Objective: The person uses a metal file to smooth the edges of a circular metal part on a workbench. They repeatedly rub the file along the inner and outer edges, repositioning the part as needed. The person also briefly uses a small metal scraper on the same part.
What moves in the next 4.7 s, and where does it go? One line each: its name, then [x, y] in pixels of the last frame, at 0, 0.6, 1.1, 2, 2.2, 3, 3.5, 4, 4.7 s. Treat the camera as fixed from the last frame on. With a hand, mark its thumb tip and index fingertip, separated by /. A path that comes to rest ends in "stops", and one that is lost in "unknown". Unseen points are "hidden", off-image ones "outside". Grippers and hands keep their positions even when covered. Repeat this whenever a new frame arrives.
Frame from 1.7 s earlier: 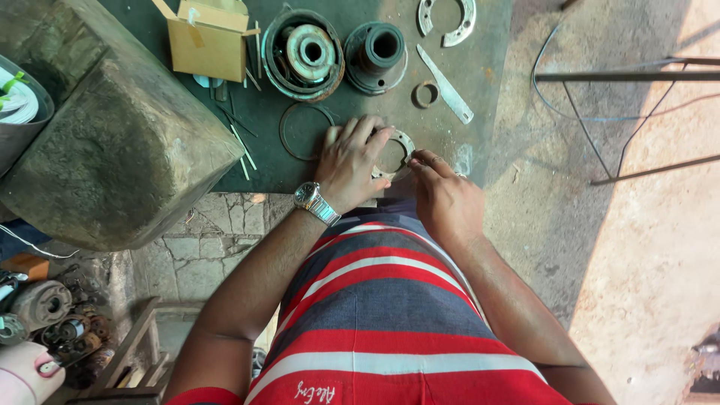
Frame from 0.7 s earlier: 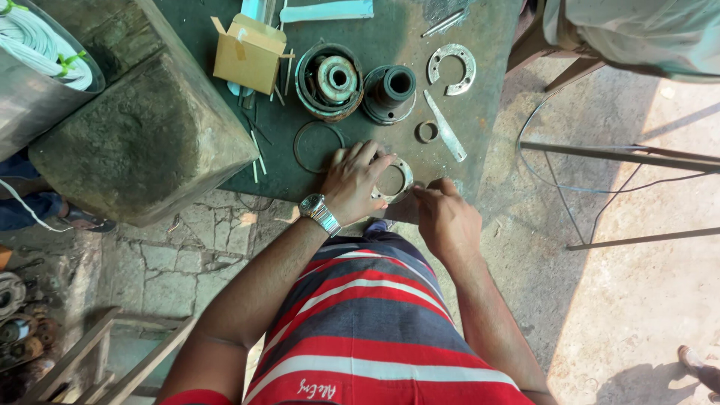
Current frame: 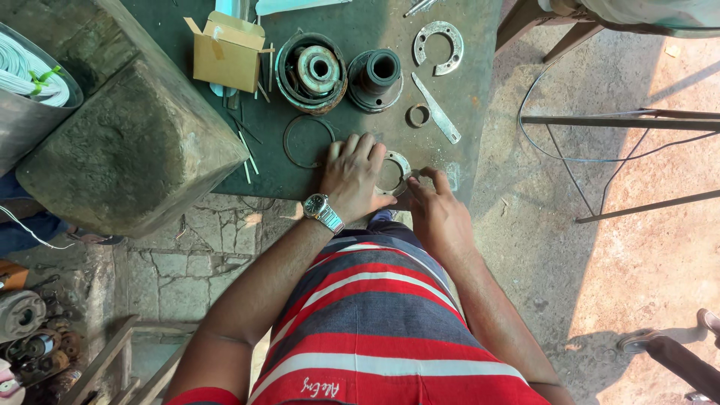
dark flat metal file: [409, 181] [408, 174] [405, 170] [425, 176] [419, 183] [411, 171] [407, 170] [400, 158] [419, 188]
left hand: [390, 199]/[381, 152] [391, 202]/[381, 156] [385, 198]/[391, 147] [385, 196]/[387, 139] [385, 196]/[387, 146] [386, 195]/[389, 144] [386, 194]/[388, 144] [385, 193]/[389, 144] [387, 201]/[407, 135]
right hand: [411, 202]/[407, 178] [413, 191]/[410, 170] [413, 191]/[406, 170] [425, 188]/[427, 158] [425, 199]/[413, 175] [411, 179]/[408, 165] [407, 177]/[404, 166] [406, 169]/[402, 157] [415, 195]/[413, 178]

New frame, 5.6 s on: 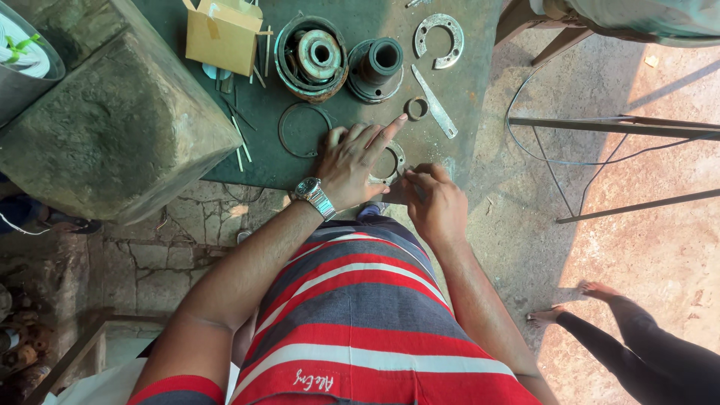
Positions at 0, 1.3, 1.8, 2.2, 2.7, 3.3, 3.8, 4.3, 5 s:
dark flat metal file: [409, 181] [399, 172] [415, 188] [404, 168] [403, 177] [405, 172] [406, 166] [414, 176] [400, 159]
left hand: [386, 191]/[402, 115] [380, 197]/[392, 116] [382, 194]/[395, 115] [381, 195]/[390, 142] [382, 195]/[391, 141] [382, 195]/[391, 142] [383, 194]/[391, 142] [376, 189]/[397, 129] [374, 189]/[390, 112]
right hand: [402, 181]/[403, 172] [398, 175]/[398, 165] [411, 188]/[411, 178] [403, 181]/[403, 164] [401, 182]/[400, 170] [401, 173]/[399, 161] [404, 174]/[402, 162] [409, 177]/[407, 165] [405, 179]/[406, 152]

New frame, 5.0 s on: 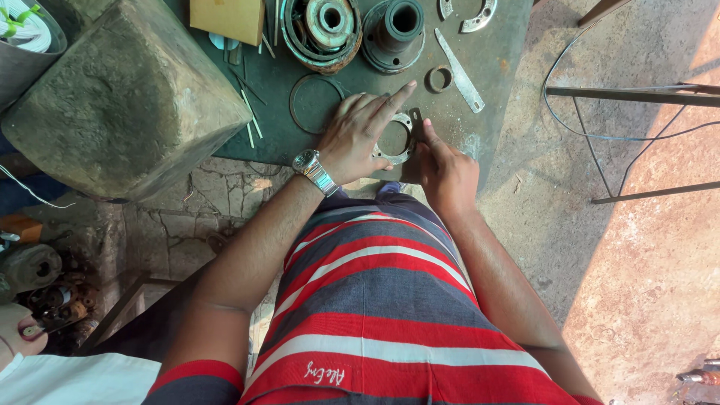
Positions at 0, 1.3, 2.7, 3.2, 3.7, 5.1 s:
flat metal ring with holes: [391, 138] [395, 135] [432, 144] stops
dark flat metal file: [420, 134] [421, 166] [442, 155] [442, 169] [447, 147] [440, 170]
left hand: [390, 166]/[409, 82] [388, 163]/[406, 72] [421, 172]/[447, 86] [421, 172]/[444, 83] [421, 172]/[441, 85] [420, 171]/[447, 87]
right hand: [424, 156]/[426, 127] [424, 180]/[427, 154] [441, 174]/[453, 147] [446, 182]/[453, 153] [442, 173]/[454, 147] [439, 181]/[447, 156]

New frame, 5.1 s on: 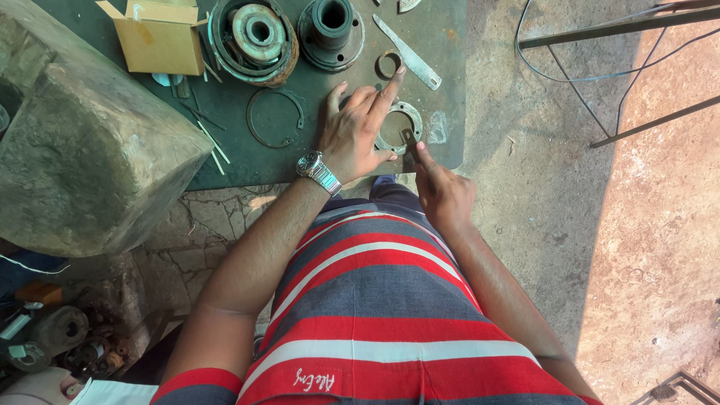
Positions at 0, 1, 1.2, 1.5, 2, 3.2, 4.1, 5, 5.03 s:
dark flat metal file: [415, 152] [419, 148] [419, 129] [419, 133] [418, 146] [424, 145] [415, 139] [423, 139] [423, 133]
right hand: [416, 163]/[418, 137] [421, 163]/[424, 135] [422, 155]/[424, 126] [421, 157]/[423, 128] [420, 164]/[422, 135] [425, 165]/[432, 138] [419, 160]/[423, 134] [423, 159]/[429, 127] [423, 156]/[429, 123]

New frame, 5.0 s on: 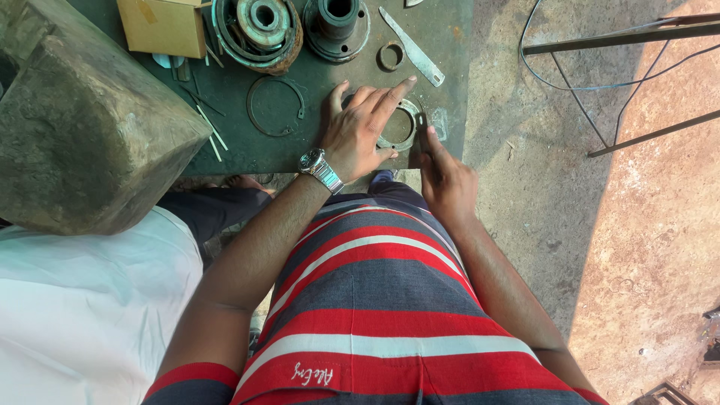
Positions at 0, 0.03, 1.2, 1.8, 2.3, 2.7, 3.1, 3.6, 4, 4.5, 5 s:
dark flat metal file: [424, 136] [424, 131] [424, 150] [425, 153] [420, 152] [424, 150] [429, 148] [422, 130] [422, 143] [424, 138] [421, 133]
left hand: [396, 153]/[409, 76] [396, 154]/[409, 76] [397, 150]/[407, 79] [397, 157]/[402, 98] [398, 158]/[402, 100] [398, 158]/[402, 100] [400, 153]/[402, 95] [398, 152]/[401, 96] [396, 159]/[399, 101] [397, 157]/[397, 94] [396, 156]/[394, 91]
right hand: [423, 157]/[431, 125] [423, 154]/[430, 121] [419, 156]/[421, 131] [419, 154]/[418, 131] [417, 153]/[417, 133] [420, 150]/[419, 131] [421, 143]/[418, 124] [420, 140]/[416, 118] [420, 146]/[418, 125] [418, 141]/[414, 120] [419, 138]/[410, 118]

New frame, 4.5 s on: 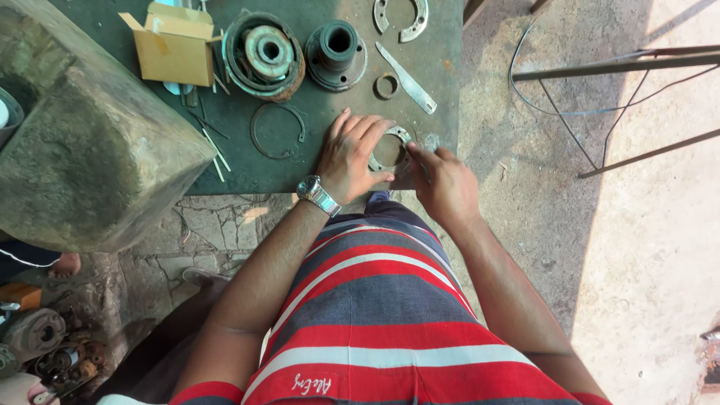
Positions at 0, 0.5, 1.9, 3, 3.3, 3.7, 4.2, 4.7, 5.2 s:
flat metal ring with holes: [389, 150] [388, 150] [385, 146] [386, 135] [384, 136] [386, 135] [384, 138] stops
dark flat metal file: [417, 162] [414, 158] [419, 148] [423, 119] [420, 130] [418, 127] [412, 115] [413, 139] [422, 140]
left hand: [392, 179]/[392, 121] [391, 178]/[389, 118] [389, 177]/[386, 111] [395, 164]/[390, 90] [395, 166]/[392, 95] [393, 164]/[388, 94] [395, 167]/[391, 92] [396, 169]/[387, 105] [394, 167]/[385, 99]
right hand: [413, 164]/[408, 145] [413, 162]/[405, 143] [413, 151]/[404, 131] [419, 120]/[399, 103] [420, 134]/[391, 111] [405, 124]/[388, 107] [412, 123]/[399, 108] [420, 146]/[403, 135] [419, 143]/[407, 132]

